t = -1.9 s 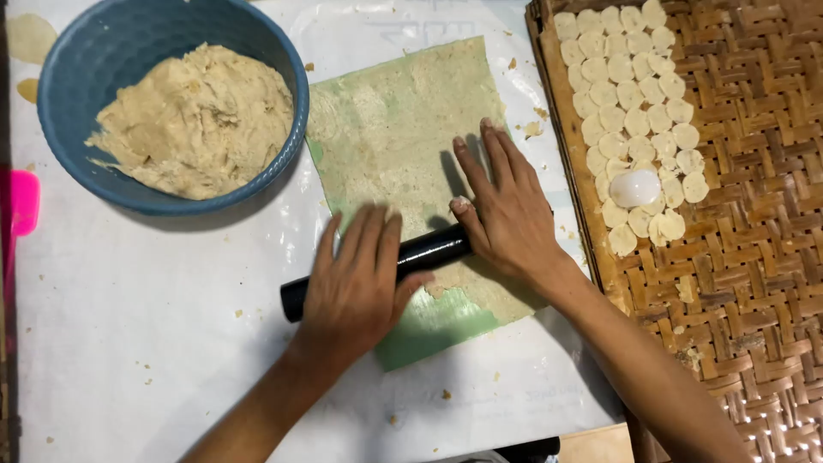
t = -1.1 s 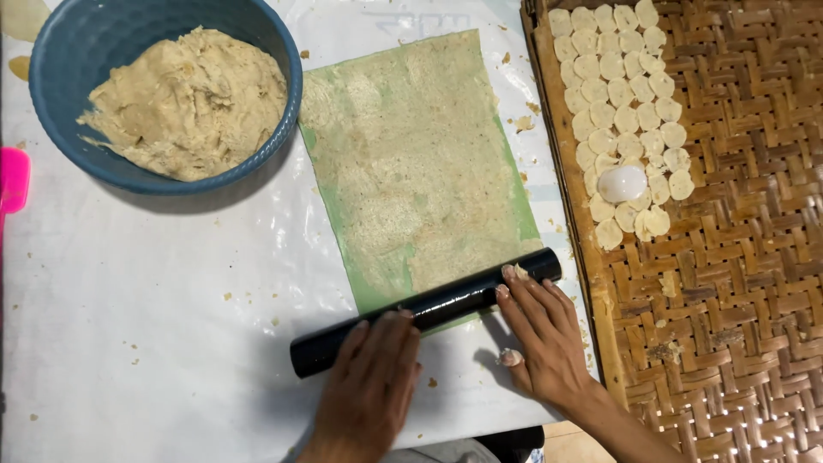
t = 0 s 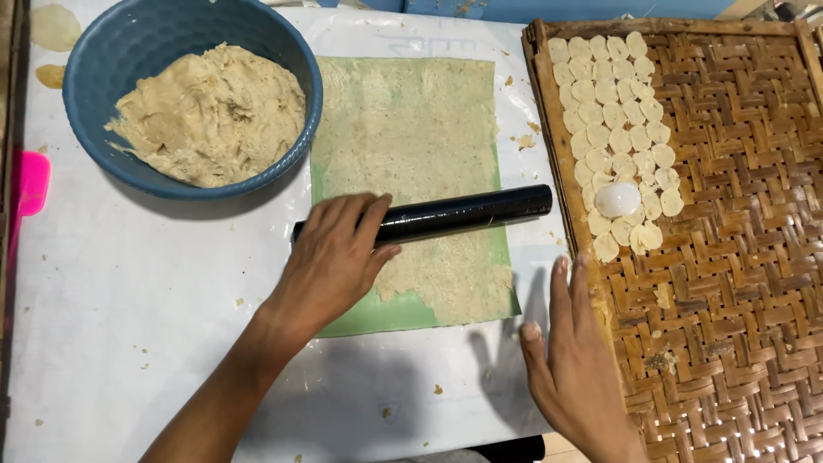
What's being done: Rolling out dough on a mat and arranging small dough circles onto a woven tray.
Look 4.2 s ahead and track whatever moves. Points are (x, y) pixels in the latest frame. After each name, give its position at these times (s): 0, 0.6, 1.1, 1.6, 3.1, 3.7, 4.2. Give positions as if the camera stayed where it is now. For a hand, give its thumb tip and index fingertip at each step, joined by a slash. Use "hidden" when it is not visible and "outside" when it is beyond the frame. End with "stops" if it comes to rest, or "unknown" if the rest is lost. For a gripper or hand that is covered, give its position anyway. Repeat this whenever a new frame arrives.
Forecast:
black rolling pin: (423, 219) (435, 247) (426, 218) (425, 251) (400, 242) (378, 159) (384, 140)
left hand: (394, 247)/(388, 198) (408, 282)/(376, 220) (390, 193)/(353, 147) (381, 231)/(345, 173) (345, 293)/(307, 258) (343, 211)/(314, 181) (349, 202)/(315, 184)
right hand: (528, 321)/(565, 265) (447, 239)/(460, 176) (429, 162)/(450, 108) (445, 204)/(468, 142) (417, 345)/(445, 286) (298, 186)/(289, 112) (272, 108)/(272, 100)

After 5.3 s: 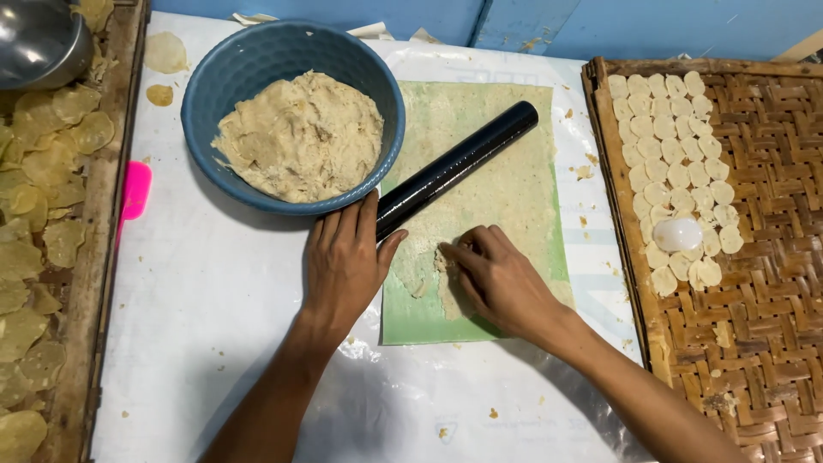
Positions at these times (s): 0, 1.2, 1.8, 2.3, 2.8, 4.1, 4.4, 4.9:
black rolling pin: (440, 177) (481, 148) (495, 159) (495, 180) (505, 247) (492, 253) (495, 268) (505, 278)
small pinch of dough: (441, 261) (436, 222) (443, 254) (440, 269) hidden hidden hidden hidden
left hand: (407, 228)/(376, 193) (409, 239)/(382, 197) (406, 241)/(380, 199) (415, 247)/(393, 206) (441, 277)/(432, 236) (449, 240)/(422, 191) (447, 291)/(433, 224) (405, 293)/(443, 249)
right hand: (457, 271)/(448, 257) (448, 237)/(437, 211) (459, 258)/(452, 245) (459, 292)/(443, 271) (506, 294)/(494, 271) (487, 209)/(503, 161) (484, 264)/(502, 201) (520, 284)/(530, 214)

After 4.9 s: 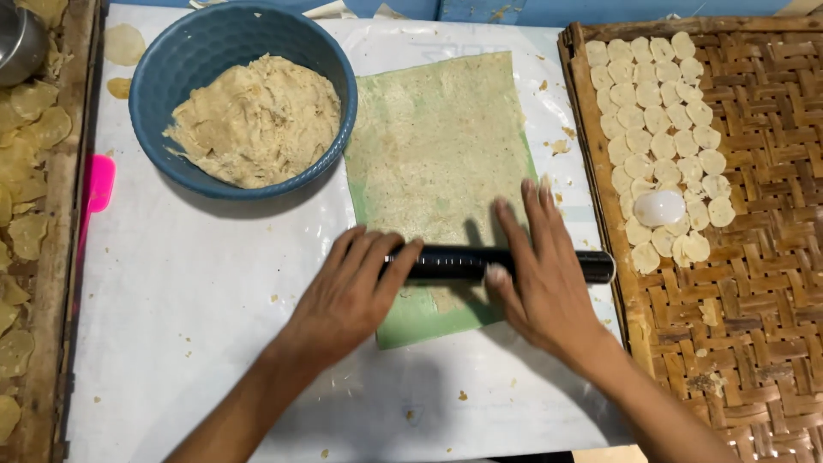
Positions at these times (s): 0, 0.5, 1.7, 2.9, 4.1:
black rolling pin: (478, 265) (474, 242) (454, 208) (464, 269) (490, 318)
left hand: (383, 283)/(415, 237) (435, 268)/(409, 194) (409, 238)/(390, 196) (410, 298)/(399, 255) (433, 359)/(427, 325)
right hand: (490, 270)/(501, 199) (471, 233)/(501, 176) (459, 155)/(478, 116) (494, 209)/(489, 162) (510, 369)/(558, 316)

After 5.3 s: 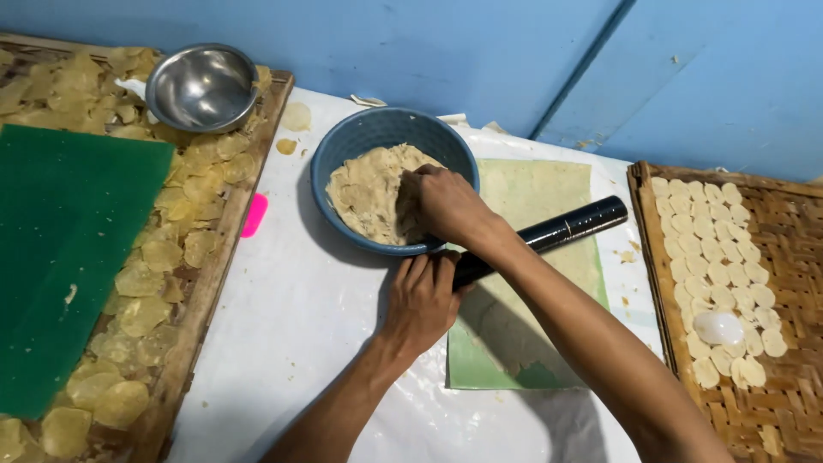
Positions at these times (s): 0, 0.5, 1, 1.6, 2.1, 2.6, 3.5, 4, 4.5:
black rolling pin: (525, 243) (525, 222) (518, 230) (517, 235) (525, 239) (549, 272) (562, 342) (557, 335) (564, 343)
small pinch of dough: hidden (407, 199) (542, 361) (530, 362) (529, 365) (535, 368) stops
left hand: (466, 287)/(452, 262) (456, 280)/(440, 257) (472, 273)/(448, 251) (473, 278)/(448, 256) (475, 282)/(450, 261) (489, 313)/(469, 283) (524, 337)/(507, 285) (518, 320)/(497, 269) (530, 350)/(504, 295)
right hand: (412, 211)/(404, 191) (406, 209)/(414, 197) (553, 373)/(545, 365) (533, 371)/(531, 360) (529, 373)/(531, 359) (560, 409)/(569, 356) (564, 306)/(573, 263) (563, 295)/(575, 254) (567, 324)/(581, 272)

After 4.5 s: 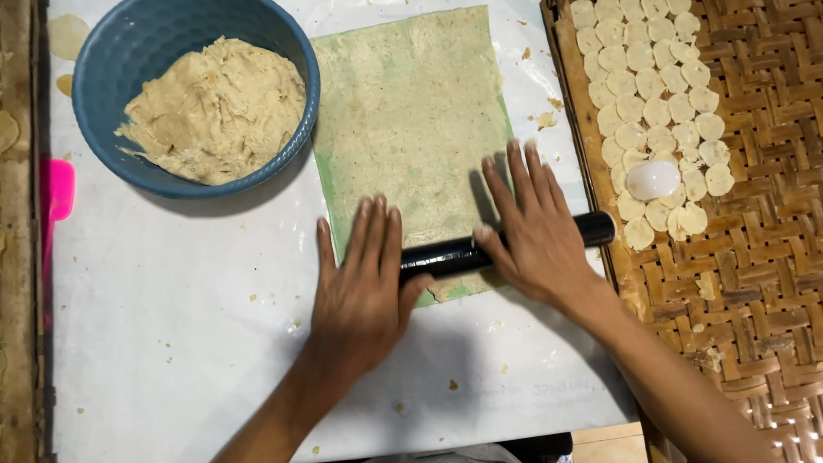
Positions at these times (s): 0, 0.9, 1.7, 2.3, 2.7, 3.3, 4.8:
black rolling pin: (473, 252) (476, 312) (480, 352) (482, 355) (481, 363) (462, 286) (475, 362)
flat scrap of dough: hidden hidden (438, 354) (404, 298) (409, 303) hidden (439, 362)
left hand: (429, 274)/(394, 215) (422, 352)/(404, 292) (409, 388)/(400, 375) (430, 392)/(415, 355) (423, 391)/(417, 352) (408, 317)/(384, 265) (402, 397)/(383, 370)
right hand: (476, 228)/(491, 156) (497, 321)/(508, 251) (453, 363)/(429, 330) (424, 313)/(402, 283) (427, 318)/(413, 283) (454, 254)/(455, 218) (456, 383)/(448, 330)

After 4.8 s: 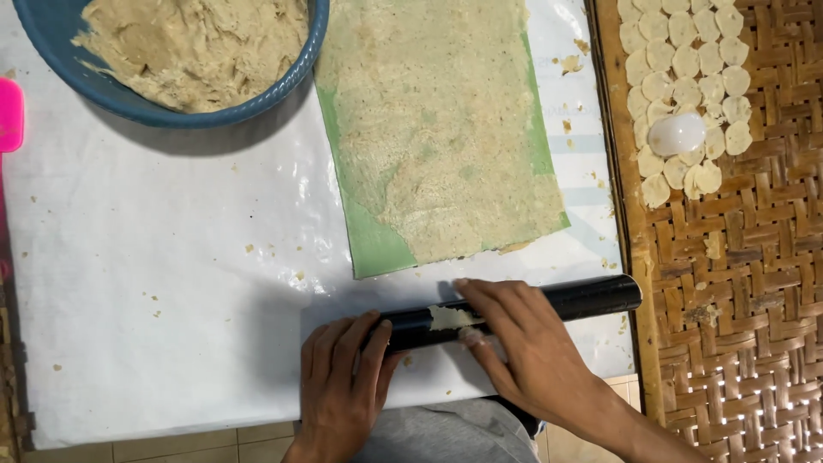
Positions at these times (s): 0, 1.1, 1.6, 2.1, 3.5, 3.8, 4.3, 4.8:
black rolling pin: (481, 318) (482, 327) (508, 332) (465, 237) (467, 264) (464, 309) (452, 334) (455, 334)
flat scrap of dough: (449, 318) (374, 223) (394, 240) hidden hidden hidden hidden hidden
left hand: (402, 350)/(387, 324) (411, 359)/(395, 322) (435, 355)/(441, 318) (381, 255)/(382, 212) (399, 312)/(372, 235) (396, 386)/(370, 321) (378, 352)/(362, 318) (388, 359)/(373, 322)
right hand: (465, 338)/(458, 285) (410, 268)/(372, 220) (457, 273)/(411, 220) (469, 245)/(469, 193) (465, 327)/(488, 257) (490, 379)/(502, 326) (472, 293)/(485, 206) (499, 299)/(476, 157)

